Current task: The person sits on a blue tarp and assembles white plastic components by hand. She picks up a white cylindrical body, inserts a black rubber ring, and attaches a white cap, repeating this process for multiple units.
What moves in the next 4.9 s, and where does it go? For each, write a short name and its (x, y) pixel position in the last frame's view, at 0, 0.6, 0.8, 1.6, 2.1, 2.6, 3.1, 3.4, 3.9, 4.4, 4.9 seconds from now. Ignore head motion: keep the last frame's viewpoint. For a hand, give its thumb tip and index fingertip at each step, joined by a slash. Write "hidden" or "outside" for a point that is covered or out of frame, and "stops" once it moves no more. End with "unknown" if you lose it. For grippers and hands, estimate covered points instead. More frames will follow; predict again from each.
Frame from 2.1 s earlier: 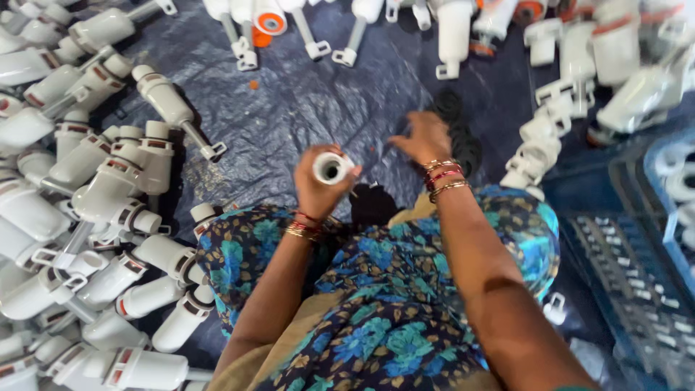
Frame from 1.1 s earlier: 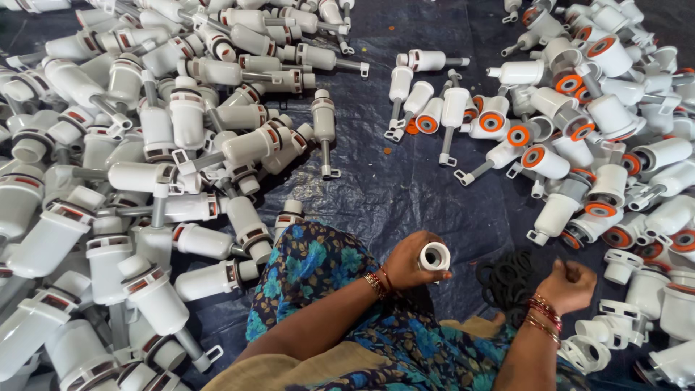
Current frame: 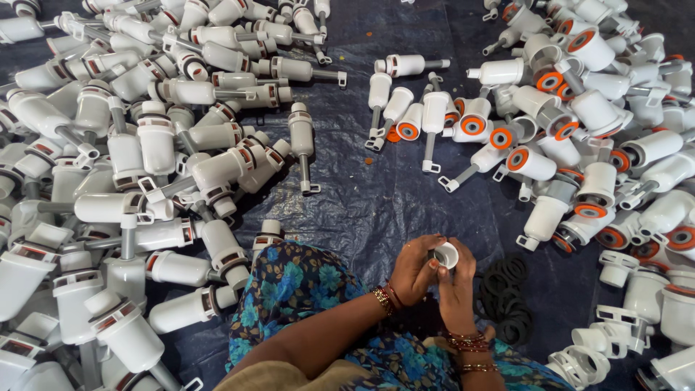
white valve body with orange seal: (379, 91) (379, 91) (379, 91) (379, 91) (388, 96) (421, 171) (467, 242) (464, 277) (422, 269) (423, 265) (414, 249)
white valve body with orange seal: (397, 105) (397, 105) (397, 105) (397, 105) (408, 102) (433, 199) (470, 305) stops
left hand: (435, 262)/(441, 240) (424, 260)/(427, 239) (437, 279)/(428, 240) (390, 183)/(390, 156) (400, 147)/(391, 131) (394, 230)/(398, 214) (403, 287)/(411, 283) (417, 291)/(419, 250) (431, 294)/(424, 245) (426, 279)/(423, 241) (427, 272)/(417, 234)
right hand: (444, 268)/(451, 243) (431, 269)/(442, 246) (444, 270)/(450, 245) (434, 276)/(447, 259) (433, 269)/(436, 259) (428, 278)/(434, 267) (448, 268)/(436, 269) (433, 280)/(444, 266) (410, 280)/(418, 261) (410, 276)/(417, 264) (473, 261)/(486, 243)

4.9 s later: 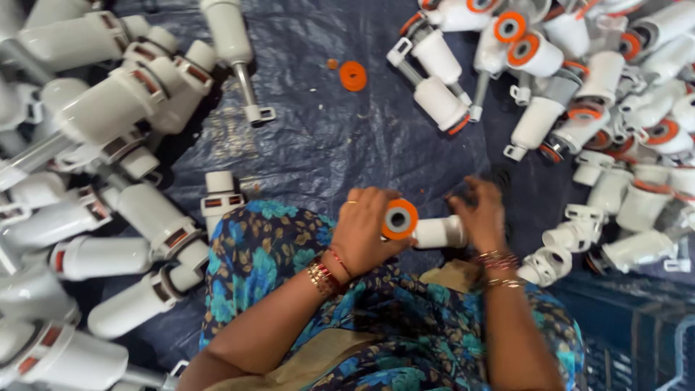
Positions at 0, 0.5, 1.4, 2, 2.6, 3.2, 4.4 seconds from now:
white valve body with orange seal: (397, 219) (415, 219) (404, 216) (421, 209) (424, 212) (422, 209) (433, 205)
white slotted cap: (566, 236) (574, 263) (578, 237) (405, 236) (405, 247) (400, 247) (403, 256)
left hand: (412, 243)/(399, 196) (390, 221)/(387, 200) (386, 207)/(390, 193) (398, 220)/(407, 210) (402, 235)/(413, 218) (406, 239)/(410, 219) (403, 243)/(410, 226)
right hand: (453, 201)/(467, 180) (574, 255)/(591, 257) (581, 239)/(590, 248) (421, 246)/(425, 227) (422, 243)/(426, 226) (416, 245)/(422, 229) (412, 246)/(421, 233)

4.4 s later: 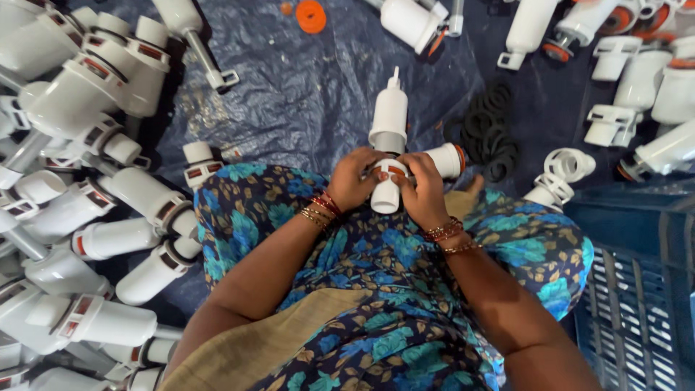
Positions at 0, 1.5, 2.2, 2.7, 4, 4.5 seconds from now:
white valve body with orange seal: (389, 122) (386, 180) (391, 194) (387, 207) (414, 197) (418, 203)
white slotted cap: (388, 187) (348, 151) (361, 162) (359, 165) (382, 164) (378, 167)
left hand: (383, 174)/(387, 155) (360, 148)/(363, 134) (378, 173)/(378, 139) (375, 187)/(374, 144) (419, 186)/(411, 147) (415, 183)/(397, 146)
right hand: (393, 174)/(400, 159) (381, 193)/(400, 158) (378, 213)/(385, 165) (378, 240)/(375, 177) (385, 222)/(404, 162) (391, 230)/(405, 167)

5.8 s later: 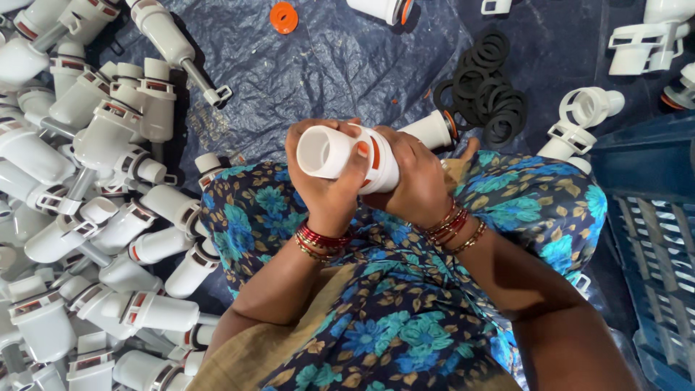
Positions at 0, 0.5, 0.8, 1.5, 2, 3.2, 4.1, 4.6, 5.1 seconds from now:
white valve body with orange seal: (379, 166) (383, 171) (374, 170) (379, 170) (378, 172) (385, 153) (371, 161) (377, 161) (386, 198)
white slotted cap: (333, 154) (320, 149) (318, 147) (329, 152) (330, 149) (345, 147) (325, 139) (330, 149) (360, 178)
left hand: (359, 149)/(328, 127) (342, 148)/(317, 122) (342, 152)/(322, 121) (360, 155)/(335, 126) (368, 149)/(340, 123) (378, 147)/(356, 126) (351, 141)/(332, 112) (364, 150)/(343, 128) (379, 222)/(399, 160)
right hand: (360, 193)/(375, 131) (371, 212)/(366, 134) (361, 202)/(366, 133) (369, 198)/(374, 132) (368, 201)/(370, 135) (357, 166)/(375, 117) (358, 189)/(365, 126) (352, 180)/(377, 129) (376, 230)/(362, 164)

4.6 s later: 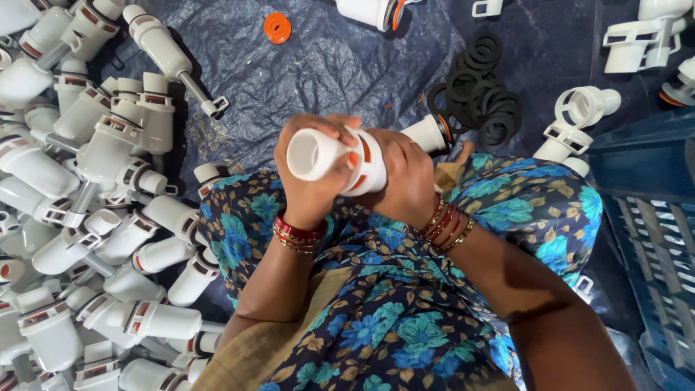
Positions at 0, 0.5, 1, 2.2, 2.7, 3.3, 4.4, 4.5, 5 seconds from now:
white valve body with orange seal: (367, 166) (376, 202) (372, 156) (369, 179) (330, 136) (330, 142) (326, 139) (328, 136) (110, 169)
white valve body with orange seal: (427, 135) (427, 135) (427, 135) (427, 135) (427, 135) (427, 135) (427, 135) (427, 135) (403, 147)
white slotted cap: (321, 156) (350, 184) (329, 146) (323, 170) (327, 129) (329, 133) (323, 119) (325, 118) (138, 166)
black rubber ring: hidden hidden hidden hidden (473, 58) (443, 41) (325, 127) (325, 127) (151, 172)
left hand: (353, 156)/(332, 135) (365, 227)/(383, 165) (353, 140)/(331, 123) (357, 177)/(338, 152) (358, 130)/(332, 109) (352, 146)/(327, 113) (311, 137)/(307, 100) (317, 139)/(306, 102) (151, 151)/(80, 184)
right hand: (345, 186)/(367, 136) (370, 234)/(355, 169) (353, 172)/(376, 120) (346, 197)/(365, 140) (457, 76)/(476, 68) (458, 52)/(461, 47) (338, 135)/(333, 102) (343, 139)/(340, 103) (399, 164)/(397, 123)

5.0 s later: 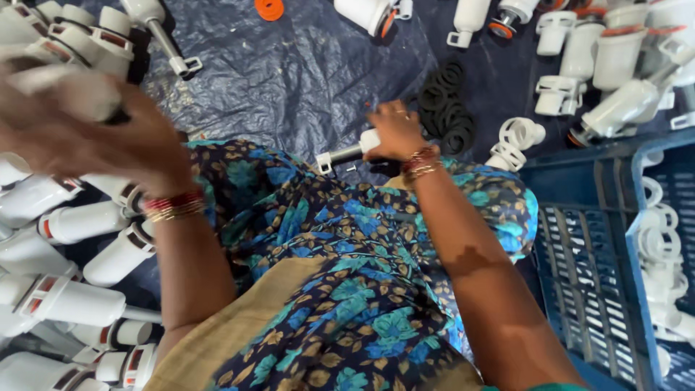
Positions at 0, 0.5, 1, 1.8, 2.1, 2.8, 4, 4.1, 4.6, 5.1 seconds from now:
white valve body with orange seal: (376, 142) (354, 107) (361, 94) (331, 108) (328, 107) (327, 83) (330, 97) (328, 98) (305, 112) (303, 127)
white slotted cap: (521, 134) (521, 134) (521, 134) (499, 61) (350, 78) (330, 134) (329, 141) (326, 141) (316, 144) (320, 160)
left hand: (113, 86)/(19, 98) (321, 119)/(282, 79) (303, 107)/(314, 109) (310, 107)/(311, 99) (307, 104)/(320, 104) (324, 115)/(332, 107) (325, 115)/(334, 108) (319, 110)/(329, 104) (307, 113)/(319, 103) (308, 126)/(316, 112)
right hand: (369, 159)/(371, 120) (367, 99)/(379, 66) (397, 67)/(402, 62) (503, 62)/(520, 52) (354, 124)/(369, 101) (348, 125)/(350, 107) (357, 152)/(363, 125) (402, 173)/(409, 144) (520, 198)/(525, 198) (412, 167)/(424, 149)

